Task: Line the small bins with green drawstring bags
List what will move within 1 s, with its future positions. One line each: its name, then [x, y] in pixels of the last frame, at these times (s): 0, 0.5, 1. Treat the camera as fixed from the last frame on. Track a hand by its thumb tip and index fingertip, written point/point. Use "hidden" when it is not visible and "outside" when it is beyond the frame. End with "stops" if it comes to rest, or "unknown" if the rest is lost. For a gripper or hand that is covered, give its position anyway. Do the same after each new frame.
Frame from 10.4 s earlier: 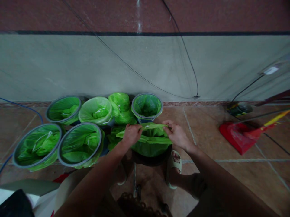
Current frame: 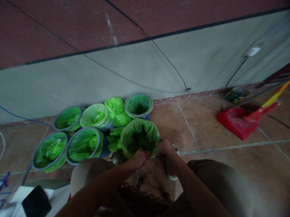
left hand: [147, 158]/[150, 155] [150, 138]/[149, 136] [148, 142]/[147, 143]
right hand: [158, 142]/[160, 144] [162, 135]/[160, 134] [158, 139]/[157, 137]

